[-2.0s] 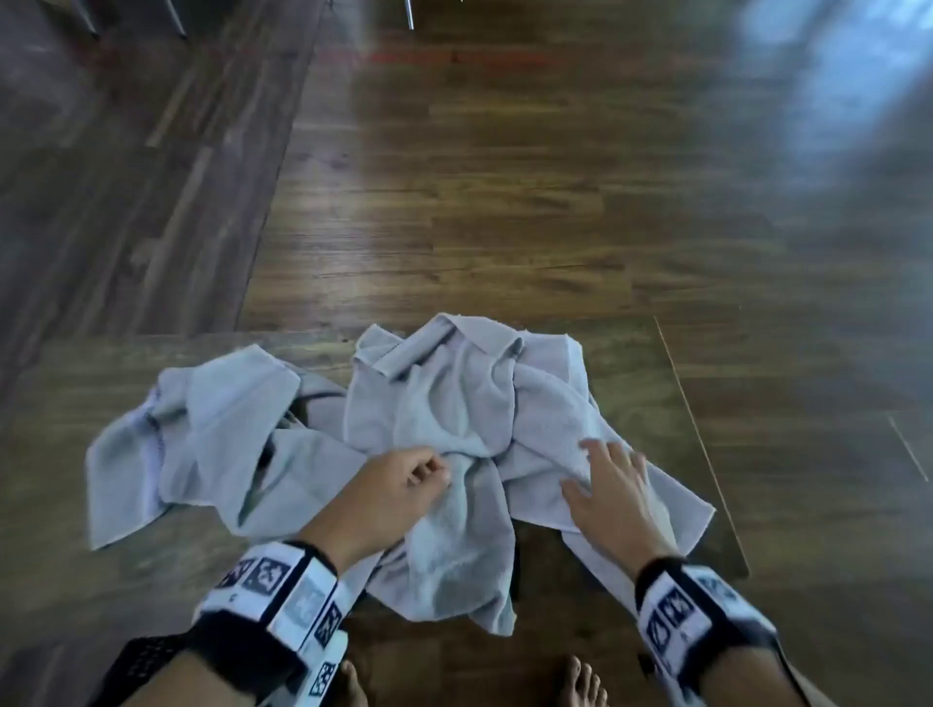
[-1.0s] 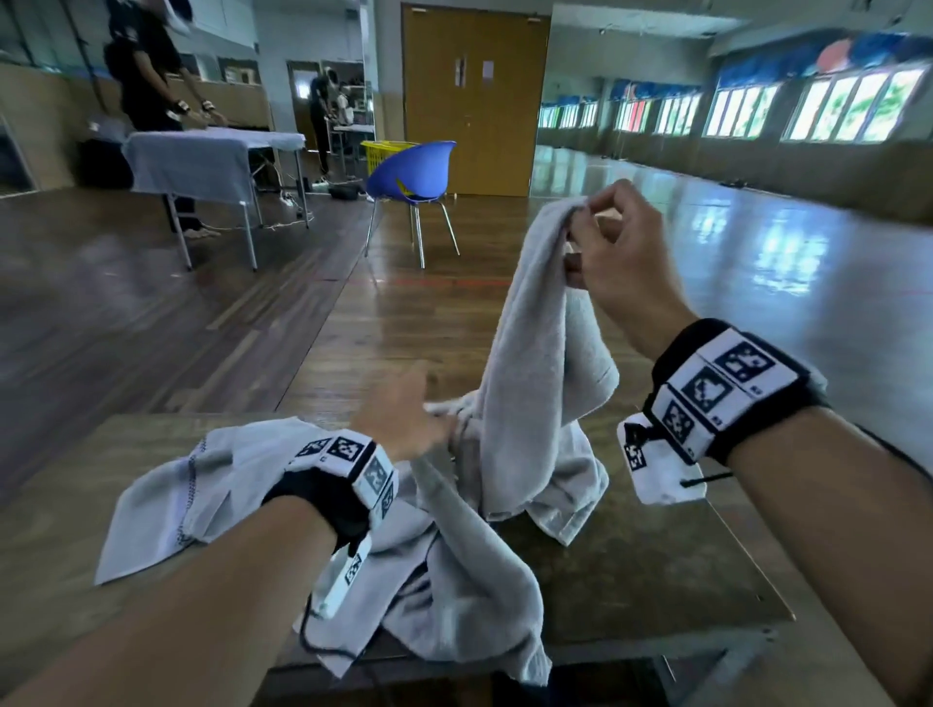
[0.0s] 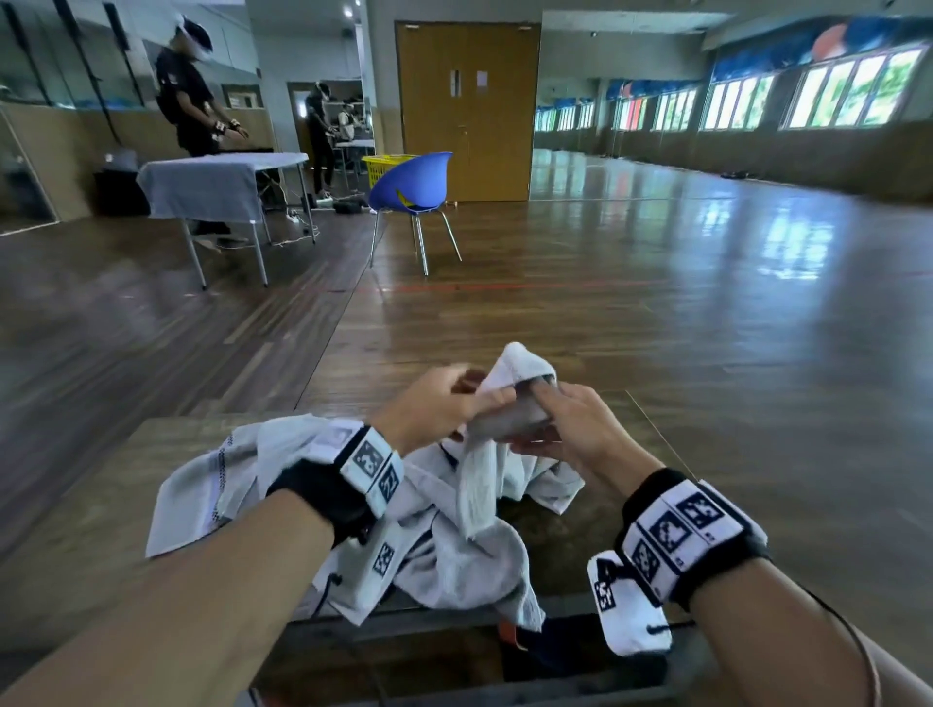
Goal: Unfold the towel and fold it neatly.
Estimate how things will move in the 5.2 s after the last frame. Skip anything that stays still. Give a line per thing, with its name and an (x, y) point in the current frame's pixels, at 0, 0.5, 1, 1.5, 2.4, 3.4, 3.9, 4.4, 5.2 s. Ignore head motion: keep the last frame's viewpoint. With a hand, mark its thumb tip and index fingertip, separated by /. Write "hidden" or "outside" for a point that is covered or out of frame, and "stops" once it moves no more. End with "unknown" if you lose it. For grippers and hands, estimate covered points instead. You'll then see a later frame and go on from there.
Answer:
light grey towel with checkered stripe: (499, 423) (490, 456) (513, 460) (557, 437) (529, 571) (530, 505) (515, 548) (471, 280) (436, 361)
left hand: (514, 394)/(507, 386) (499, 366)/(500, 389) (481, 390)/(476, 414) (466, 408)/(432, 432) (503, 521)/(465, 532) (536, 418)/(541, 431) (524, 459)/(534, 467) (418, 243)/(426, 247) (361, 346)/(372, 354)
right hand: (525, 378)/(510, 406) (513, 391)/(528, 363) (572, 398)/(561, 388) (680, 332)/(667, 339) (607, 530)/(610, 546) (577, 447)/(565, 456) (547, 523)/(536, 528) (503, 227)/(488, 233) (511, 332)/(504, 336)

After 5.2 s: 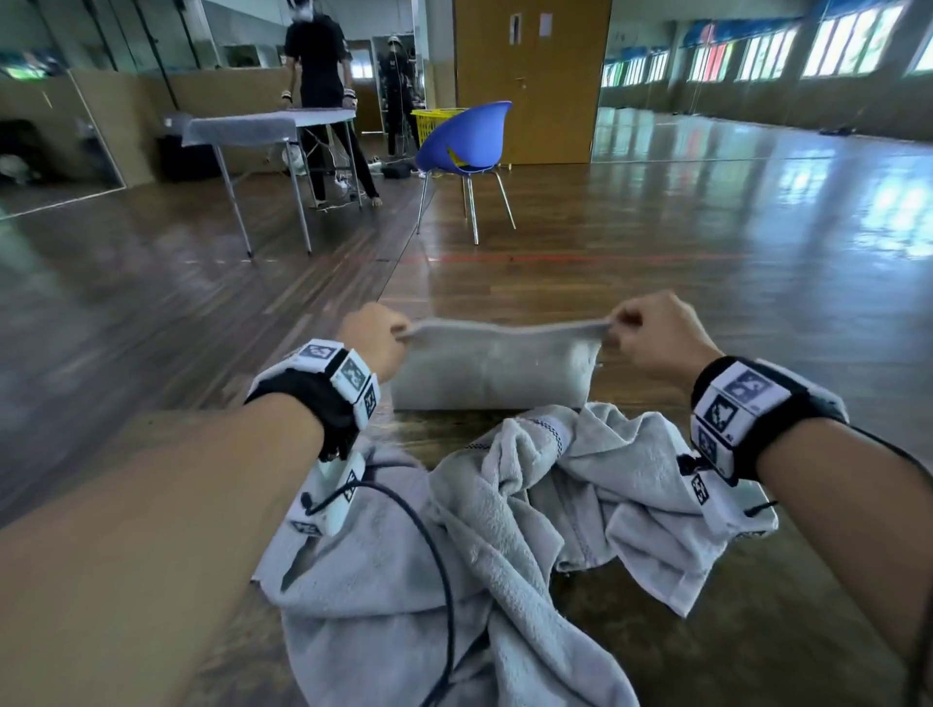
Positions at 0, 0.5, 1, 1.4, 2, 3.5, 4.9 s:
light grey towel with checkered stripe: (499, 364) (528, 395) (616, 458) outside (528, 528) (591, 555) (638, 580)
left hand: (394, 341)/(409, 353) (380, 370)/(380, 387) (334, 380)/(318, 430) outside (395, 420)/(387, 435) (568, 413)/(557, 423) (660, 494)/(662, 511)
right hand: (614, 327)/(602, 333) (705, 393)/(678, 384) outside outside (607, 381)/(613, 391) (621, 542)/(632, 523) (676, 506)/(682, 509)

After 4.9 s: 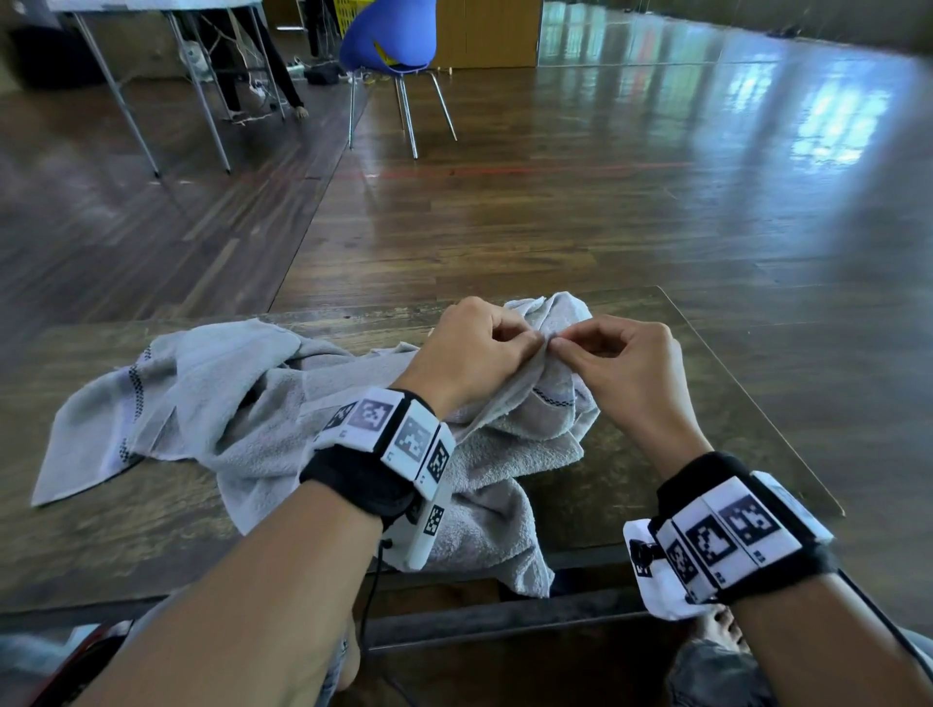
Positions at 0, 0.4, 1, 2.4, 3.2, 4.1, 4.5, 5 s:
light grey towel with checkered stripe: (522, 405) (521, 406) (521, 407) (526, 410) (508, 427) (477, 341) (479, 280) (509, 277)
left hand: (540, 332)/(543, 348) (542, 337)/(544, 344) (542, 338)/(547, 344) (560, 350)/(535, 344) (473, 417)/(463, 425) (248, 196)/(265, 215) (216, 116)/(261, 125) (284, 102)/(286, 107)
right hand: (554, 342)/(558, 343) (551, 341)/(554, 343) (555, 344)/(556, 343) (558, 340)/(553, 335) (565, 324)/(551, 306) (731, 147)/(728, 145) (739, 78)/(749, 78) (768, 87)/(756, 94)

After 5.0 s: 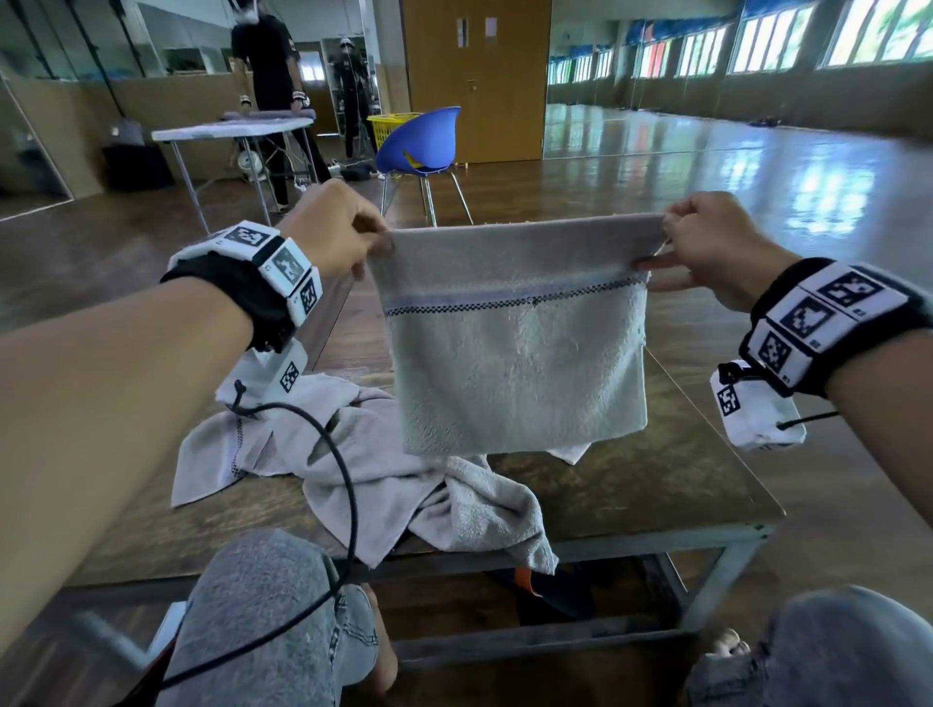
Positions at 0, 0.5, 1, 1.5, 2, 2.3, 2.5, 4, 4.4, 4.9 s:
light grey towel with checkered stripe: (518, 335) (533, 348) (547, 502) (538, 519) (540, 509) (540, 508) (541, 510) (627, 463) stops
left hand: (391, 243)/(390, 244) (399, 308)/(403, 319) (415, 450)/(424, 451) (432, 473)/(434, 483) (454, 439)/(457, 443) (453, 437)/(454, 441) (456, 440)/(456, 441) (527, 493)/(524, 476) (526, 471)/(505, 488) (575, 479)/(573, 460)
right hand: (663, 226)/(655, 231) (693, 305)/(685, 317) (675, 453)/(673, 466) (643, 487)/(652, 502) (633, 475)/(637, 479) (639, 480)/(637, 467) (643, 484)/(640, 484) (758, 538)/(750, 522) (750, 513)/(762, 525) (678, 504)/(671, 485)

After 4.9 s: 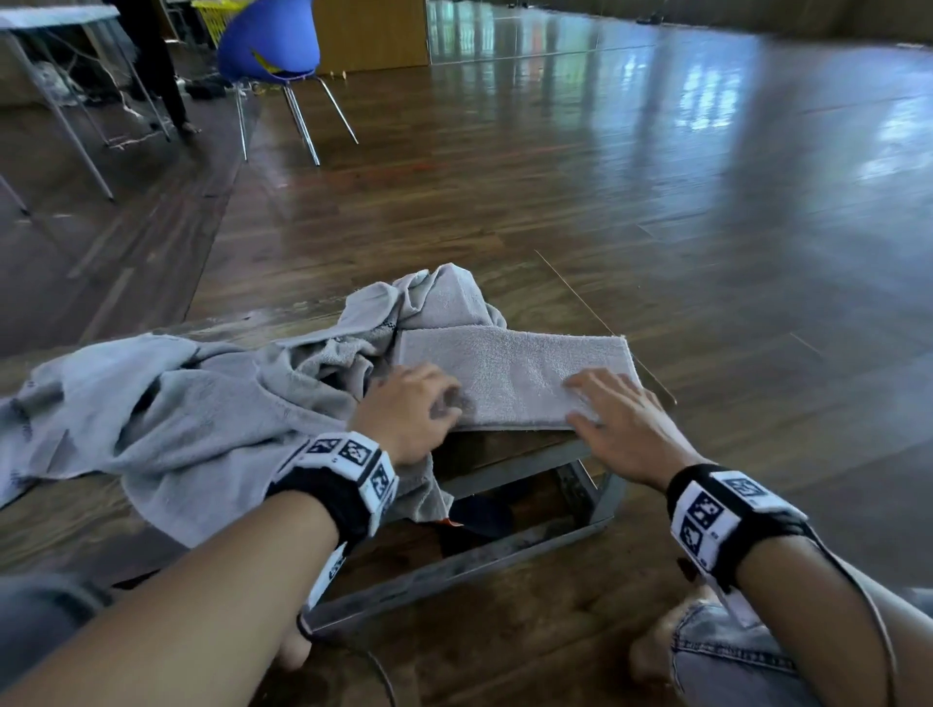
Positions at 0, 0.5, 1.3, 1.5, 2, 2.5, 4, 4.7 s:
light grey towel with checkered stripe: (513, 378) (515, 398) (506, 400) (510, 401) (509, 401) (509, 400) (528, 386) (526, 387)
left hand: (461, 407)/(459, 387) (499, 407)/(490, 373) (474, 419)/(446, 372) (474, 422)/(446, 372) (434, 392)/(376, 380) (428, 399)/(393, 401) (565, 400)/(564, 398) (599, 422)/(577, 401)
right hand: (571, 413)/(564, 394) (497, 398)/(491, 362) (547, 394)/(581, 351) (563, 391)/(601, 348) (537, 406)/(555, 369) (536, 412)/(549, 402) (603, 408)/(591, 422) (609, 398)/(591, 385)

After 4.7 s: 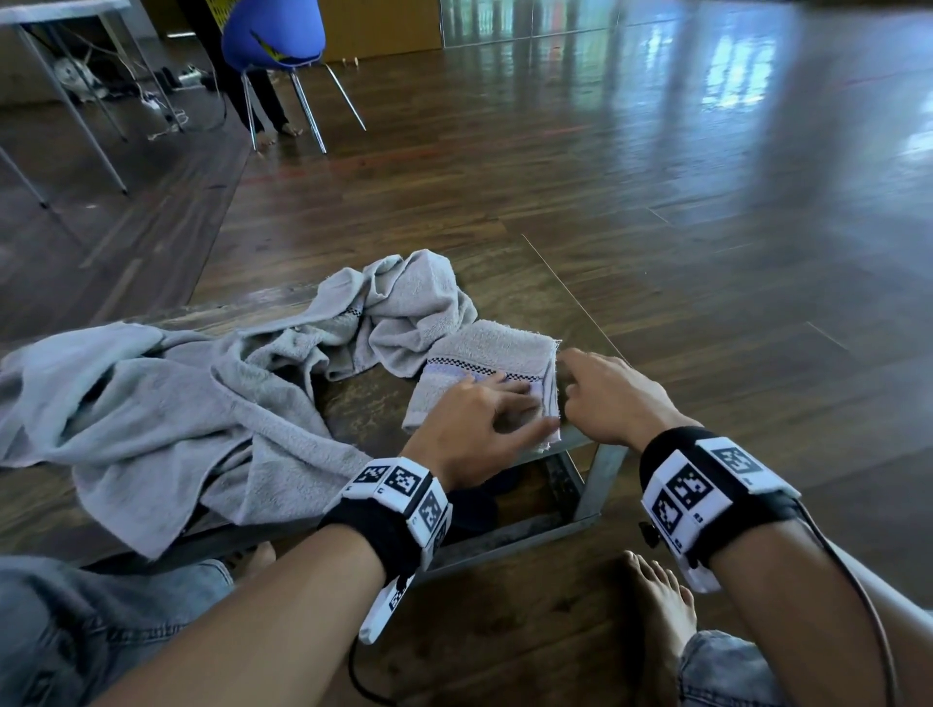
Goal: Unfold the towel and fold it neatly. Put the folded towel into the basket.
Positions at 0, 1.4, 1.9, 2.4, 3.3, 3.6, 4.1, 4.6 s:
light grey towel with checkered stripe: (485, 379) (493, 397) (496, 384) (495, 393) (352, 341) outside outside outside
left hand: (555, 417)/(541, 395) (472, 367)/(466, 353) (490, 359)/(478, 334) (472, 369)/(462, 334) (350, 302)/(324, 328) outside outside outside
right hand: (575, 391)/(560, 378) (499, 395)/(506, 353) (501, 372)/(506, 333) (514, 374)/(542, 336) (398, 291)/(458, 316) outside/(55, 239) outside outside

